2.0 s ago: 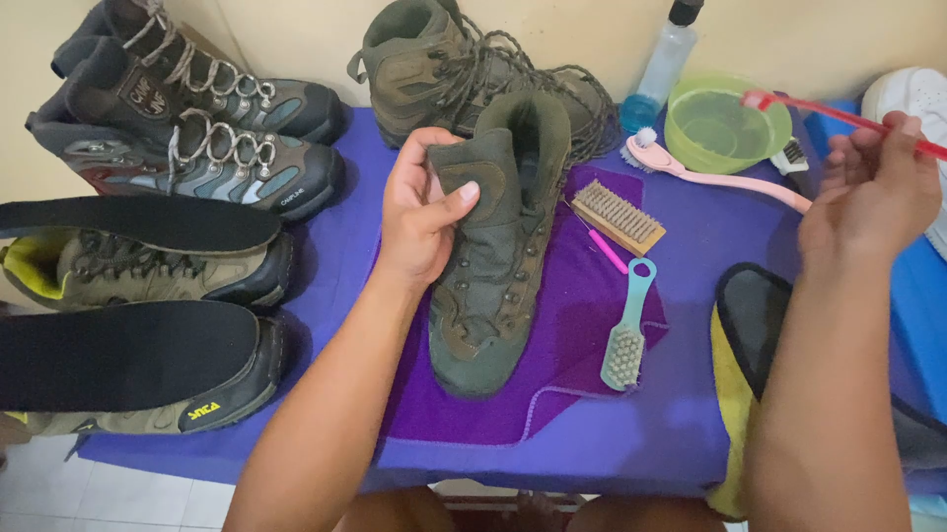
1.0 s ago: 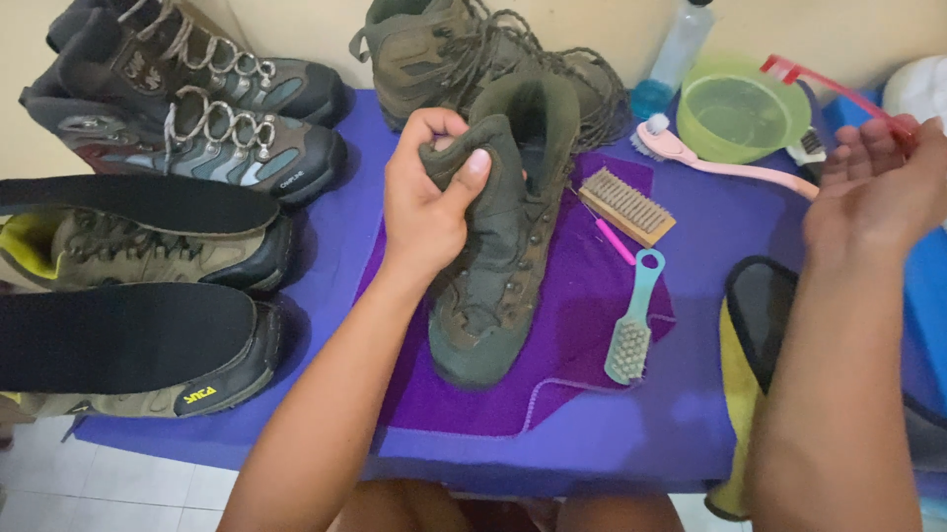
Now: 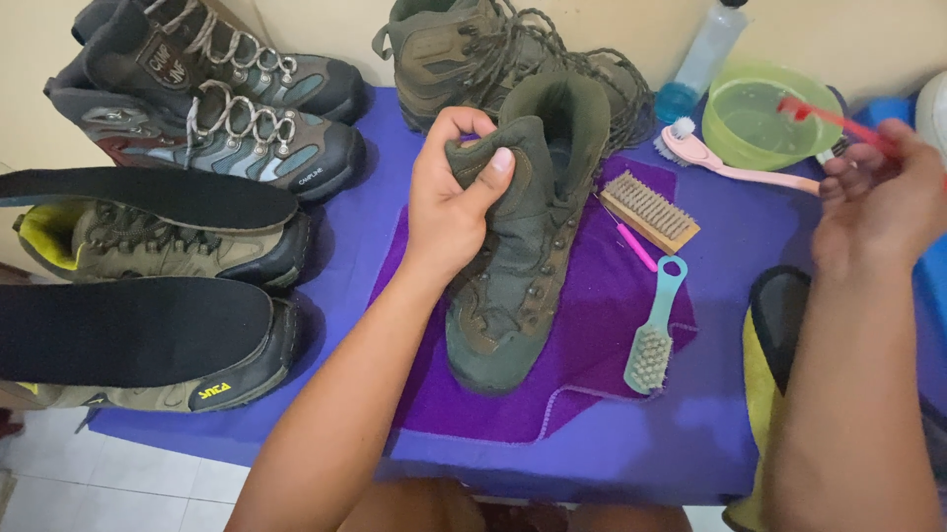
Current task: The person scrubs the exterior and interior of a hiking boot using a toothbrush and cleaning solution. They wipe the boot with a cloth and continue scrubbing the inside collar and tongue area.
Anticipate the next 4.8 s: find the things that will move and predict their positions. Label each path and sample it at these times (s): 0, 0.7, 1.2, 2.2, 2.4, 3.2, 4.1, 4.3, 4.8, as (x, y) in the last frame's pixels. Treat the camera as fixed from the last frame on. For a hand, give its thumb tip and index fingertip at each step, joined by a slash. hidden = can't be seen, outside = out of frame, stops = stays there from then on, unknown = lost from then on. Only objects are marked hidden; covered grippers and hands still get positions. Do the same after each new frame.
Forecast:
red toothbrush: (861, 133) (870, 165) (911, 84) (662, 182) (668, 171) (655, 198) (663, 202) (650, 203) (652, 201)
left hand: (509, 152)/(490, 142) (511, 151)/(488, 144) (522, 158)/(488, 137) stops
right hand: (897, 140)/(884, 126) (891, 173)/(893, 179) outside/(918, 147) (698, 160)/(665, 172) (717, 153)/(674, 160) (680, 174)/(652, 193) (679, 180)/(649, 199) (670, 182)/(642, 199) (674, 175)/(646, 194)

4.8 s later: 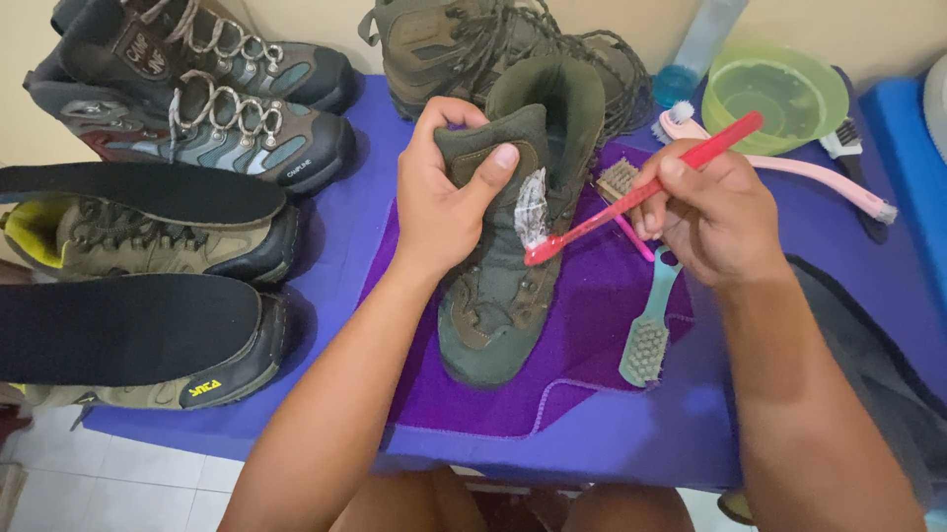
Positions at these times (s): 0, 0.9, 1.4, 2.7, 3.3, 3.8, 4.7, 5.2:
red toothbrush: (645, 189) (649, 185) (663, 165) (664, 175) (692, 147) (687, 145) (691, 158) (683, 144)
left hand: (511, 149)/(480, 136) (515, 150)/(495, 138) (510, 150)/(485, 137) (517, 147)/(488, 143) (498, 126)/(498, 148) (509, 119)/(509, 150) (514, 121)/(514, 151) (491, 128)/(515, 136)
right hand: (668, 162)/(639, 182) (671, 163)/(642, 184) (706, 140)/(656, 160) (685, 164)/(640, 184) (736, 139)/(691, 132) (722, 128)/(674, 127) (712, 131)/(676, 147) (725, 130)/(673, 132)

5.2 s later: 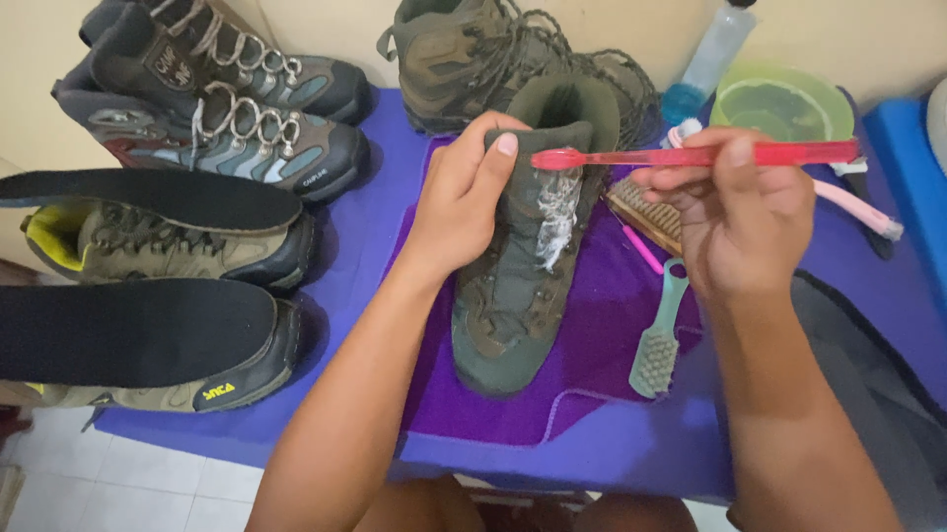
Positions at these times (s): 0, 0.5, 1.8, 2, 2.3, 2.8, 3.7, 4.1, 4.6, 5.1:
red toothbrush: (695, 155) (659, 181) (875, 97) (898, 131) (890, 152) (918, 143) (679, 166) (667, 164) (672, 157) (690, 171)
left hand: (508, 138)/(530, 146) (507, 133)/(534, 143) (505, 133)/(536, 137) (508, 140)/(527, 131) (492, 140)/(486, 129) (476, 192)/(519, 121) (489, 183)/(528, 121) (489, 183)/(531, 120) (497, 177)/(532, 122) (491, 184)/(531, 122)
right hand: (738, 142)/(685, 143) (677, 161)/(636, 174) outside/(944, 108) (944, 139)/(921, 132) (910, 146)/(888, 143) (929, 140)/(911, 139) (705, 153)/(677, 151) (694, 148)/(665, 153) (699, 149)/(667, 145) (706, 151)/(676, 160)

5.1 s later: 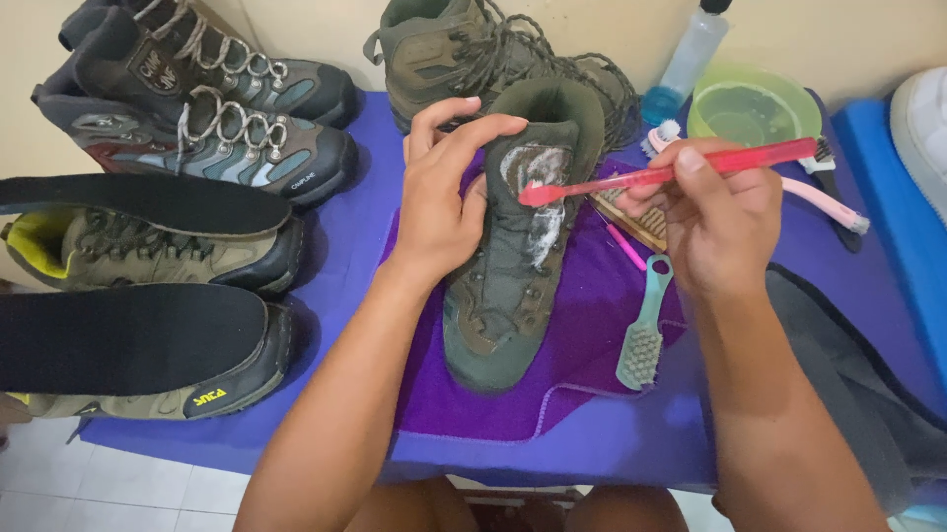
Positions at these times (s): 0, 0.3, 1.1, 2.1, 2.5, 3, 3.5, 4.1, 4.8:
red toothbrush: (669, 173) (674, 160) (644, 165) (708, 146) (676, 154) (632, 173) (655, 176) (679, 154) (654, 165)
left hand: (480, 187)/(517, 127) (473, 193)/(514, 131) (490, 145)/(515, 127) stops
right hand: (683, 154)/(656, 163) (693, 149)/(658, 155) (667, 153)/(636, 158) (735, 135)/(699, 134) (703, 144)/(669, 145) (646, 166)/(620, 167) (670, 166)/(639, 169) (704, 144)/(668, 144) (674, 153)/(641, 156)

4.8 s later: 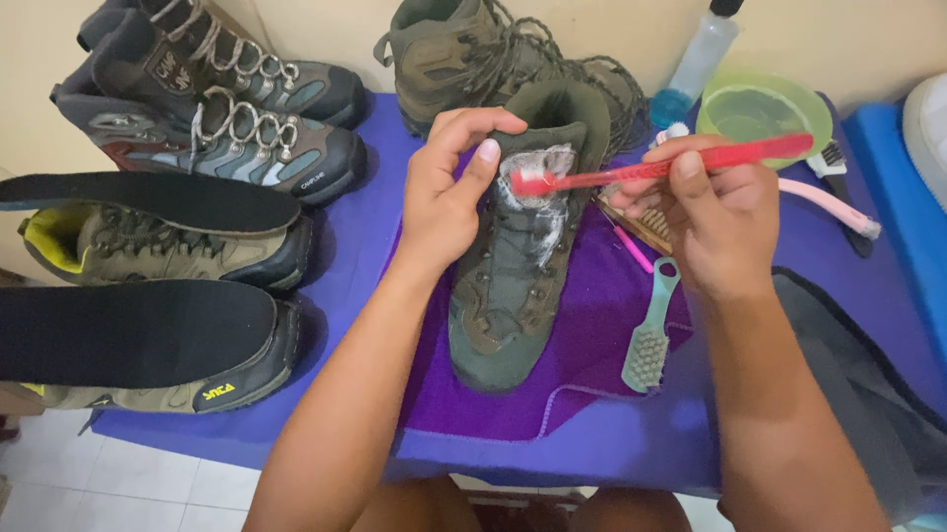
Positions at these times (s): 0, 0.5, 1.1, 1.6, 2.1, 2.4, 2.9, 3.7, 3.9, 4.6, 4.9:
red toothbrush: (661, 167) (692, 168) (676, 168) (676, 173) (635, 204) (644, 206) (642, 202) (652, 183) (637, 205) (661, 237) (602, 268)
right hand: (681, 155)/(649, 157) (706, 158)/(671, 164) (692, 159)/(659, 157) (691, 157)/(653, 168) (630, 198)/(611, 206) (640, 198)/(620, 212) (630, 189)/(614, 207) (676, 155)/(656, 172) (634, 189)/(629, 206) (644, 196)/(661, 250) (601, 231)/(642, 244)

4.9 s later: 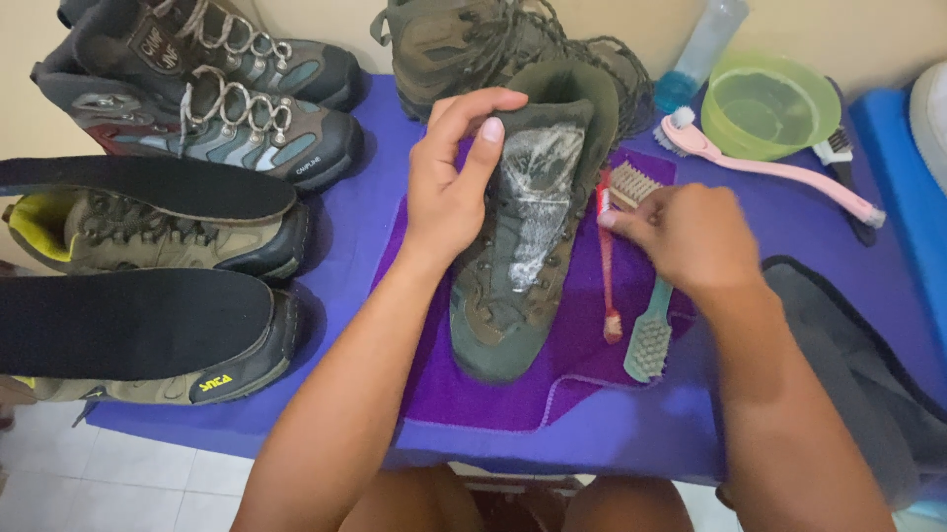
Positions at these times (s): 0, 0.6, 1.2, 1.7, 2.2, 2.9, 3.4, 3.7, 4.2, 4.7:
olive green unlaced hiking boot: (530, 222) (524, 224) (531, 225) (527, 225) (525, 178) (525, 221) (527, 226) (521, 226) (532, 204) (524, 228)
gray and yellow cloth: (842, 372) (824, 392) hidden hidden (542, 306) (530, 255) (567, 300) (529, 248) (556, 290) (919, 486)
left hand: (495, 124)/(518, 103) (503, 145)/(533, 108) (488, 125)/(498, 125) (485, 125)/(499, 120) (492, 125)/(517, 122) (492, 122)/(513, 116) (484, 117)/(509, 111) (488, 117)/(507, 118) (495, 122)/(519, 114) (487, 119)/(510, 123)
right hand: (603, 220)/(644, 233) (787, 333)/(797, 265) unknown

